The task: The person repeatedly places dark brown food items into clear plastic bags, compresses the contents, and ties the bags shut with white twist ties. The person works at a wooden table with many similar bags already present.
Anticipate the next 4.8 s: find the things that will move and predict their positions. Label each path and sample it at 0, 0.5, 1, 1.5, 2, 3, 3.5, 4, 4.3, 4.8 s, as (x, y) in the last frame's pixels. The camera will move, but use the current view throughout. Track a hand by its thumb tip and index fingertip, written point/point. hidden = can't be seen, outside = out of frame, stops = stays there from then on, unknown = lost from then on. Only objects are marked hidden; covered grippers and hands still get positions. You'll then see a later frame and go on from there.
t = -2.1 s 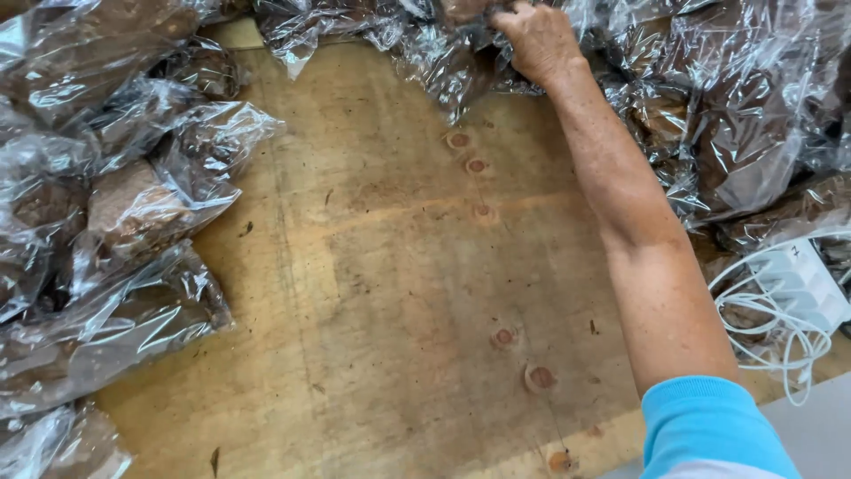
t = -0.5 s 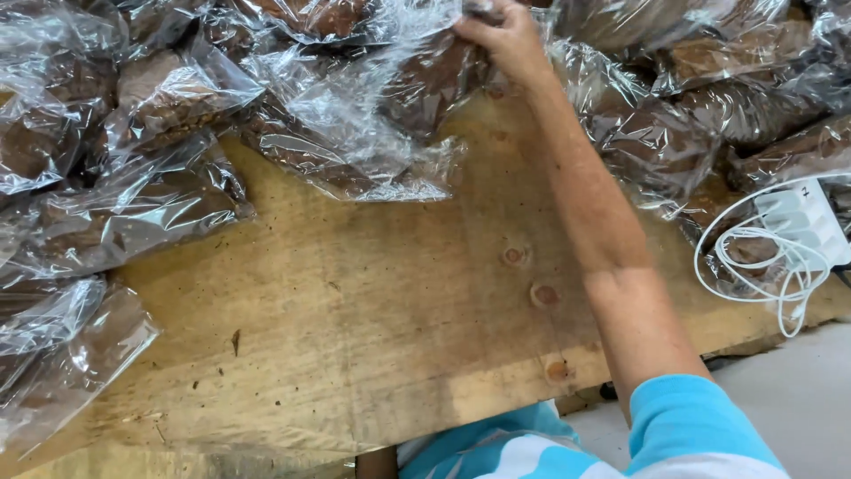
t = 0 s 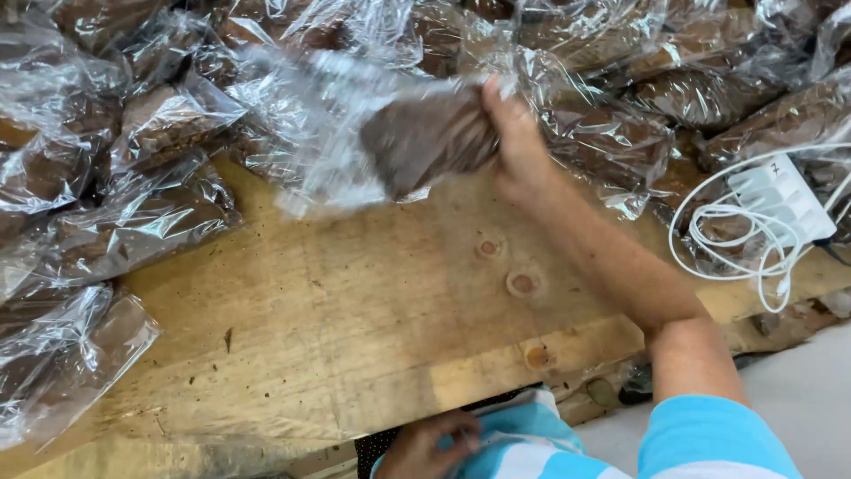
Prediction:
clear plastic bag of dark brown leaves: (419, 136) (387, 321) (452, 318) (463, 311) (415, 333) (408, 334) (407, 334) (392, 331) (395, 323) (432, 363)
right hand: (484, 85)/(465, 104) (460, 287)/(446, 284) (455, 279)/(447, 261) (548, 212)/(547, 208) (506, 367)/(512, 288) (517, 281)/(543, 274) (525, 314)/(492, 273) (560, 289)/(562, 301) (518, 334)/(461, 318) (473, 310)/(426, 303)

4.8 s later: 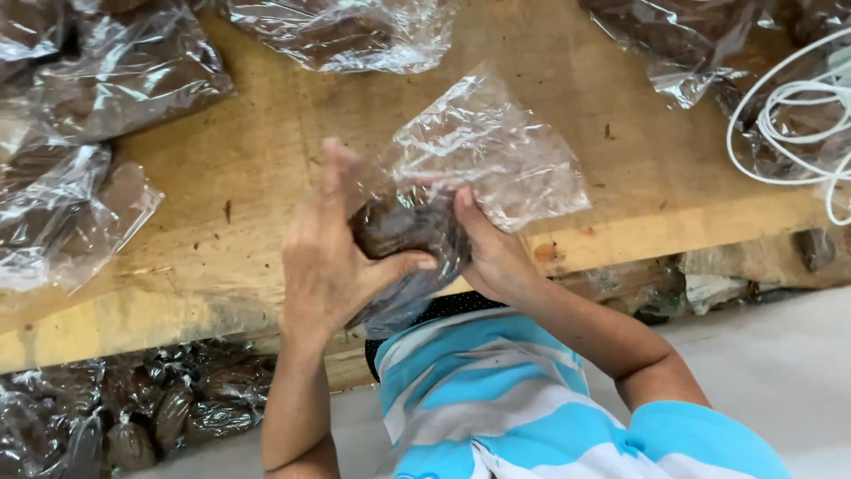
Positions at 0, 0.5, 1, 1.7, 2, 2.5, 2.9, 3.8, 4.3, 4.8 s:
clear plastic bag of dark brown leaves: (412, 242) (412, 283) (457, 302) (402, 245) (402, 241) (408, 239) (403, 242) (477, 384) (455, 291) (505, 323)
left hand: (444, 264)/(336, 145) (415, 291)/(378, 269) (461, 310)/(424, 290) (477, 292)/(422, 168) (462, 286)/(420, 166) (485, 265)/(425, 162) (491, 259)/(437, 165) (493, 385)/(480, 357) (492, 330)/(431, 297) (464, 304)/(450, 273)
right hand: (463, 192)/(416, 184) (592, 174)/(520, 136) (495, 207)/(474, 249) (522, 173)/(492, 216) (508, 171)/(484, 217) (512, 182)/(481, 211) (523, 182)/(476, 202) (711, 283)/(615, 318) (508, 332)/(407, 226) (528, 276)/(463, 234)

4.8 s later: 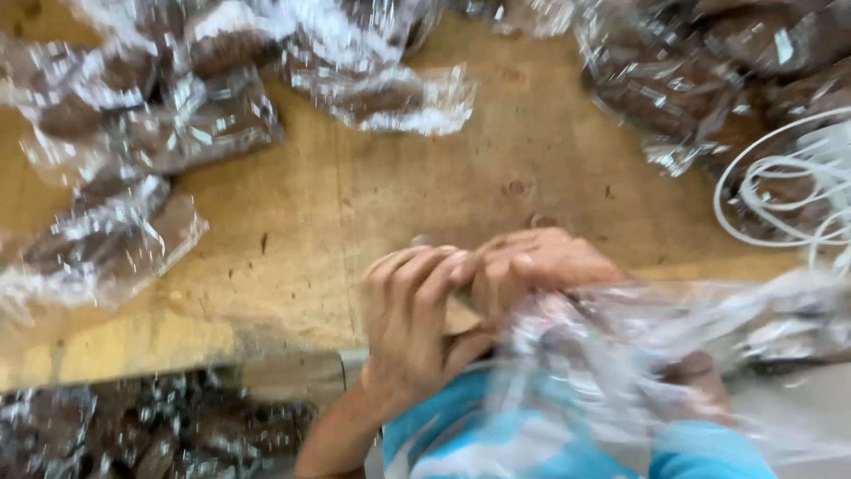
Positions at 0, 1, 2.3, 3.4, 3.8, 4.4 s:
clear plastic bag of dark brown leaves: (512, 326) (508, 223) (513, 210) (494, 256) (476, 254) (462, 252)
left hand: (476, 311)/(464, 284) (400, 306)/(403, 334) (393, 303)/(391, 330) (493, 194)/(478, 235) (491, 234)/(474, 223) (452, 218)/(450, 224)
right hand: (532, 280)/(477, 248) (420, 302)/(436, 294) (428, 277)/(430, 275) (497, 205)/(491, 170) (487, 198)/(486, 187) (474, 221)/(475, 219)

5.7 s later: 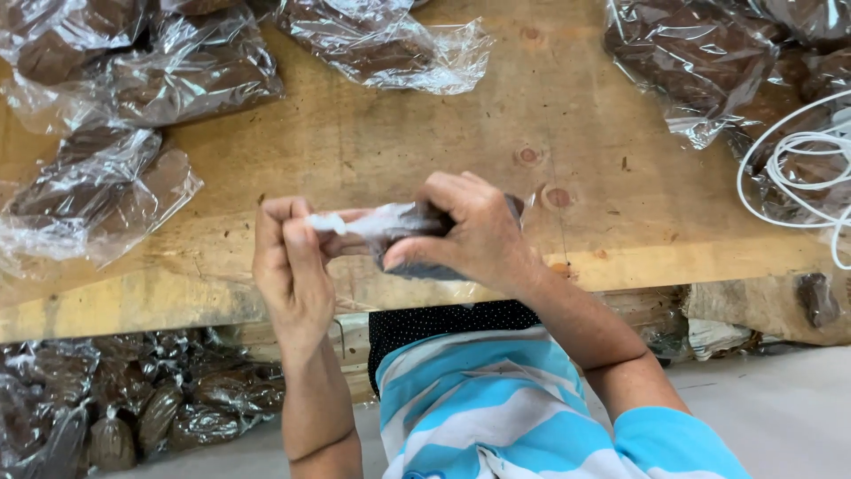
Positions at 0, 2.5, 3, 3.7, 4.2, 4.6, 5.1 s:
clear plastic bag of dark brown leaves: (392, 51) (523, 108) (474, 116) (410, 94) (399, 92) (439, 101) (496, 160)
left hand: (286, 225)/(310, 218) (508, 33)/(496, 19) (515, 30)/outside (395, 119)/(398, 96) (400, 134)/(399, 126) (445, 164)/(436, 175) (385, 186)/(288, 97)
right hand: (389, 265)/(423, 215) outside (546, 40)/(520, 28) (472, 182)/(451, 145) (492, 153)/(461, 117) (521, 83)/(501, 64) (525, 169)/(523, 150)

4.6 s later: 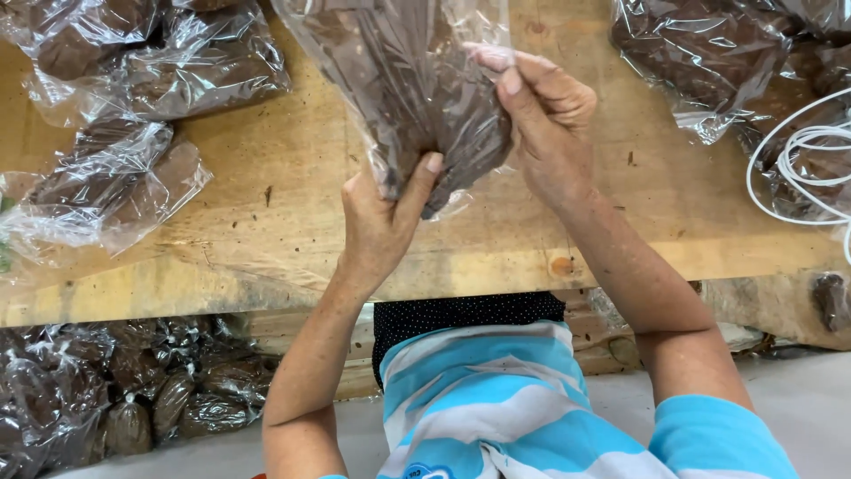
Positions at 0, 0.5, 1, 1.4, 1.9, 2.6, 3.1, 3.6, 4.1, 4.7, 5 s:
clear plastic bag of dark brown leaves: (428, 100) (487, 159) (504, 169) (513, 167) (525, 163) (521, 168) (481, 168) (483, 169) (477, 173) (466, 151) (454, 185)
left hand: (433, 163)/(425, 174) (366, 185)/(270, 97) (414, 297)/(403, 289) (392, 272)/(387, 261) (453, 278)/(470, 231) (509, 217)/(528, 152) (491, 219)/(501, 174) (365, 315)/(332, 244) (440, 272)/(418, 275) (477, 167)/(426, 75) (454, 162)/(438, 139)
right hand: (508, 83)/(488, 63) (515, 169)/(514, 149) (428, 326)/(442, 266) (400, 303)/(429, 254) (450, 282)/(433, 286) (470, 293)/(454, 283) (487, 168)/(461, 126) (461, 242)/(437, 130) (397, 263)/(374, 179) (509, 76)/(459, 44) (632, 9)/(582, 49)

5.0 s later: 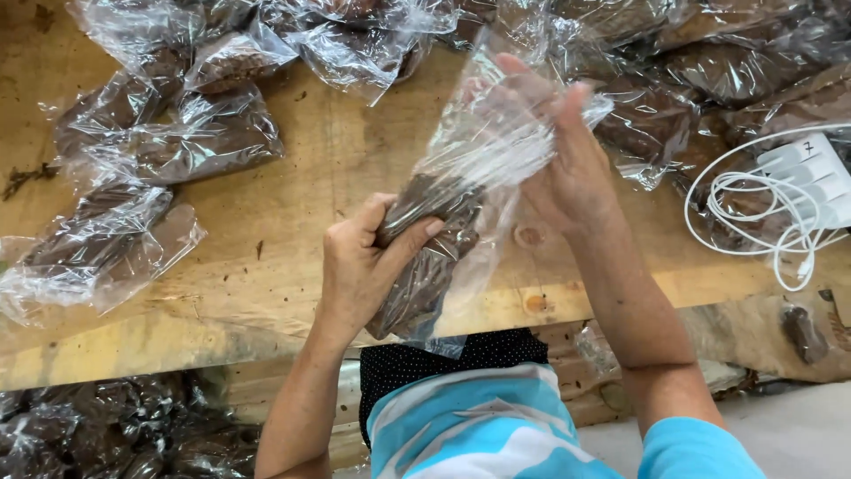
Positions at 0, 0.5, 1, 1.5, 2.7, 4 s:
clear plastic bag of dark brown leaves: (432, 246) (463, 260) (488, 231) (506, 222) (519, 251) (518, 231)
left hand: (430, 227)/(416, 208) (452, 272)/(425, 255) (461, 315)/(516, 282) (410, 274)/(432, 260) (446, 348)/(425, 365) (454, 300)/(427, 317)
right hand: (565, 104)/(531, 132) (504, 208)/(458, 233) (483, 293)/(445, 276) (435, 302)/(418, 293) (442, 334)/(459, 324) (443, 287)/(434, 288)

